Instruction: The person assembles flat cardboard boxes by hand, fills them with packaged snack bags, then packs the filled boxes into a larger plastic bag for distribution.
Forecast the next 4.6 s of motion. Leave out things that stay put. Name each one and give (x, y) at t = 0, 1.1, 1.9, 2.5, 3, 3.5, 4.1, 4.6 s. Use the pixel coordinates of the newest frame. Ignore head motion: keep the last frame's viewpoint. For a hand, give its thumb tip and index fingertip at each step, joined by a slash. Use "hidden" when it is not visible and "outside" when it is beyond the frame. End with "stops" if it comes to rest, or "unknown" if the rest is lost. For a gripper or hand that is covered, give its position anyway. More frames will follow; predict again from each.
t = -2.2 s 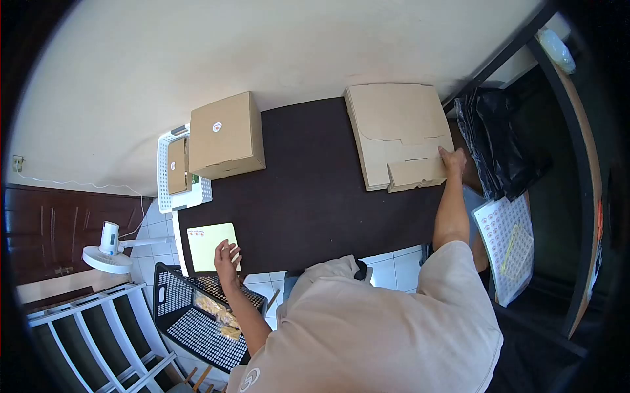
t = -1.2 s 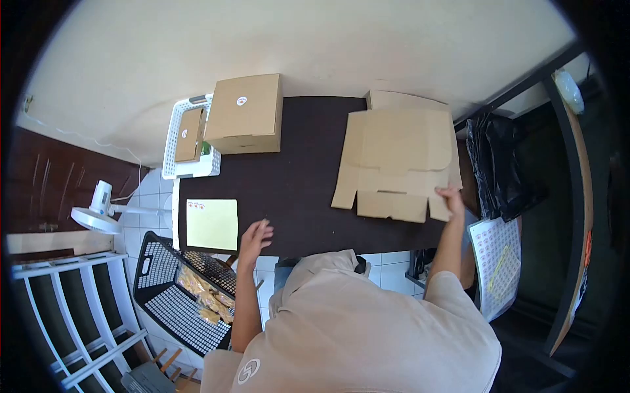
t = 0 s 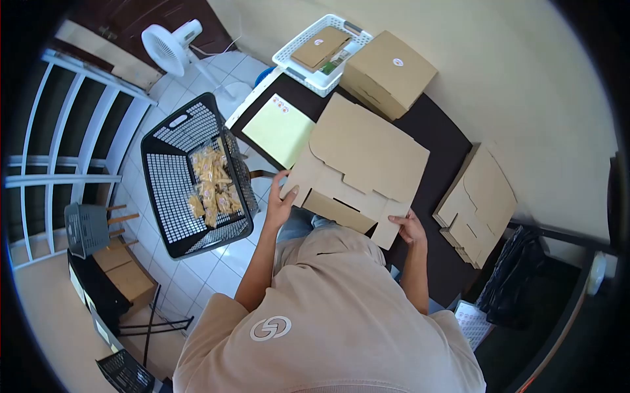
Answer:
brown folding cardboard box: (358, 169) (342, 164) (344, 165) (340, 165) (342, 165) (353, 158) (364, 154) (363, 155)
left hand: (297, 190)/(291, 171) (348, 228)/(350, 201) (358, 222)/(361, 218) (330, 208)/(322, 202) (280, 184)/(267, 181) (299, 204)/(294, 184) (352, 147)/(333, 126) (327, 209)/(313, 184)
right hand: (389, 218)/(390, 203) (358, 198)/(367, 194) (375, 188)/(382, 185) (373, 193)/(382, 179) (384, 188)/(389, 175) (422, 123)/(423, 124) (424, 119)/(427, 127) (424, 119)/(427, 128)

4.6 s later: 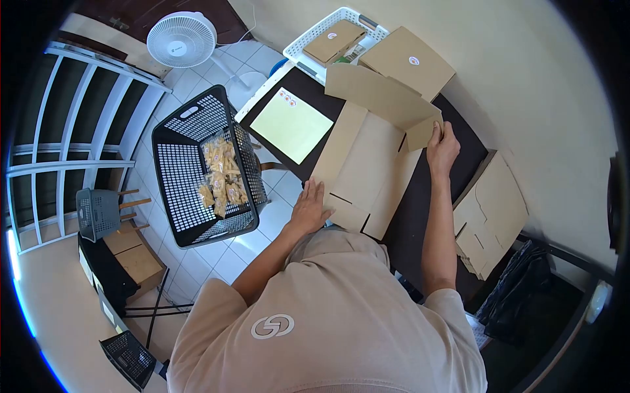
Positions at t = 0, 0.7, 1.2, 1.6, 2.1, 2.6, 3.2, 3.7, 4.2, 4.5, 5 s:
brown folding cardboard box: (371, 157) (361, 157) (362, 155) (363, 152) (363, 152) (365, 157) (360, 163) (369, 158) (365, 156) (360, 161) (350, 150)
left hand: (332, 209)/(320, 183) (296, 167)/(291, 165) (309, 187)/(294, 167) (344, 182)/(336, 165) (328, 100)/(325, 95) (338, 127)/(323, 112) (384, 196)/(390, 179) (401, 114)/(411, 93) (400, 112)/(410, 86) (397, 118)/(408, 93) (357, 187)/(358, 165)
right hand: (437, 124)/(440, 134) (438, 125)/(442, 135) (439, 124)/(442, 135) (438, 124)/(442, 134) (439, 124)/(443, 134) (438, 127)/(441, 136) (420, 143)/(423, 139) (436, 143)/(452, 142) (396, 188)/(411, 178) (383, 184)/(394, 177) (368, 173)/(380, 163)

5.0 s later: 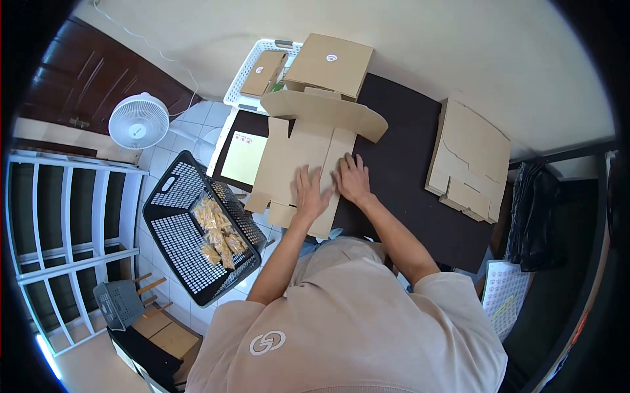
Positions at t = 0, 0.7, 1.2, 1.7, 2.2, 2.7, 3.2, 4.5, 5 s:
brown folding cardboard box: (310, 160) (308, 167) (306, 163) (315, 162) (311, 176) (307, 179) (308, 176) (313, 181) (313, 190)
left hand: (330, 190)/(321, 169) (326, 195)/(318, 175) (325, 198)/(315, 178) (365, 222)/(360, 203) (361, 228)/(362, 204) (337, 240)/(355, 218) (359, 217)/(357, 180) (283, 194)/(298, 191) (263, 195)/(261, 193)
right hand: (334, 174)/(342, 160) (329, 222)/(337, 205) (342, 181)/(339, 175) (354, 141)/(356, 138) (362, 180)/(372, 160) (364, 173)/(365, 157) (362, 146)/(368, 146) (373, 194)/(362, 184) (360, 202)/(355, 195)

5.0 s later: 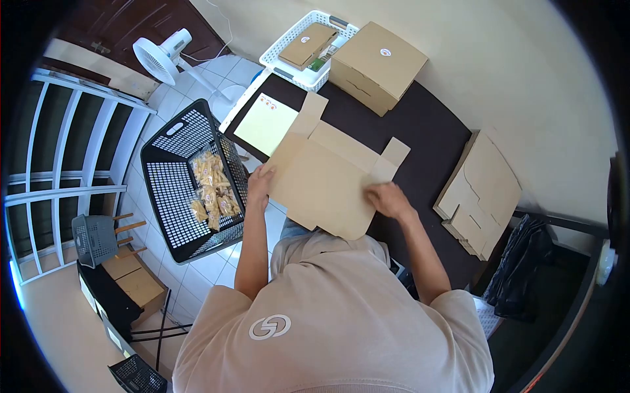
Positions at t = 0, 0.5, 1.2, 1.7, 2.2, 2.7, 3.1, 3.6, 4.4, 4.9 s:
brown folding cardboard box: (327, 177) (328, 173) (327, 175) (342, 169) (346, 156) (350, 161) (346, 172) (339, 176) (333, 147) (335, 140)
left hand: (274, 167)/(271, 164) (278, 175)/(277, 171) (268, 166)/(262, 156) (298, 121)/(310, 126) (317, 113)/(327, 100) (328, 107)/(332, 102) (335, 123)/(342, 120) (290, 109)/(298, 102) (266, 198)/(272, 187) (281, 184)/(283, 174)
right hand: (371, 203)/(367, 194) (293, 152)/(310, 130) (383, 179)/(383, 168) (384, 152)/(381, 135) (403, 130)/(396, 123) (446, 141)/(425, 126) (413, 151)/(394, 141) (397, 144)/(393, 134) (382, 224)/(377, 211) (370, 202)/(369, 203)

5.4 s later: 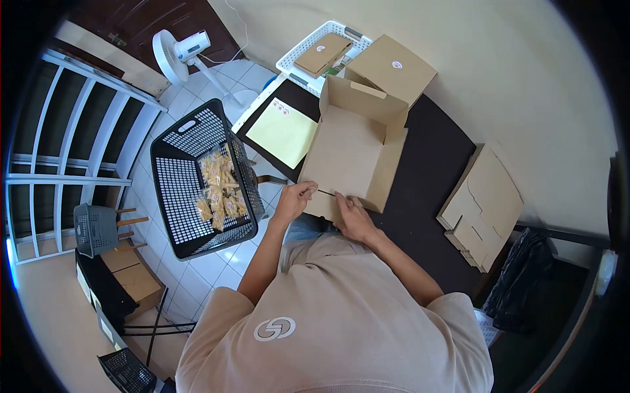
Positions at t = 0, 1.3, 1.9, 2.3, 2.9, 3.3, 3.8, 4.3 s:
brown folding cardboard box: (352, 152) (357, 154) (356, 152) (354, 155) (353, 153) (354, 169) (358, 162) (388, 148)
left hand: (311, 191)/(315, 185) (314, 198)/(315, 189) (319, 204)/(321, 197) (319, 193)/(318, 187) (325, 198)/(323, 187) (322, 224)/(318, 210) (318, 173)/(314, 152) (325, 188)/(323, 162)
right hand: (338, 220)/(339, 192) (391, 225)/(388, 214) (391, 200)/(380, 210) (373, 212)/(384, 183) (352, 211)/(352, 199) (351, 227)/(352, 217) (406, 136)/(410, 136) (472, 106)/(462, 106)

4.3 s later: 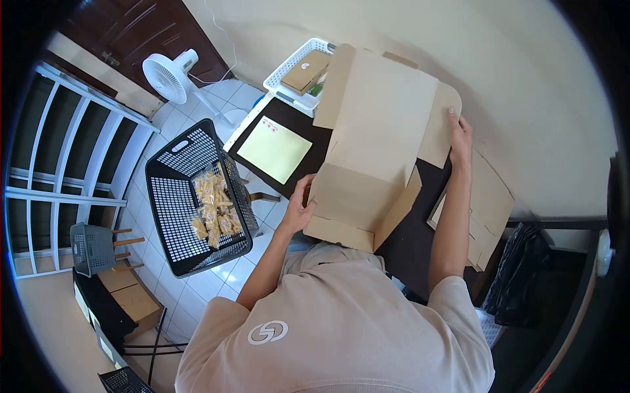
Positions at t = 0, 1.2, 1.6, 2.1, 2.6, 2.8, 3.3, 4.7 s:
brown folding cardboard box: (372, 157) (355, 175) stops
clear bag of yellow snacks: hidden (208, 215) (208, 215) (208, 215) (207, 212) (213, 214) (153, 200) (144, 235)
left hand: (315, 200)/(311, 175) (296, 182)/(295, 171) (223, 235)/(223, 229) (202, 228)/(202, 227) (218, 217)/(202, 216) (220, 221)/(211, 221) (156, 212)/(155, 204) (136, 212)/(138, 212)
right hand: (450, 109)/(441, 110) (403, 168)/(409, 164) (406, 177)/(412, 176) (345, 191)/(348, 193) (304, 272)/(306, 277) (282, 267)/(286, 271) (159, 210)/(167, 194) (150, 238)/(151, 226)

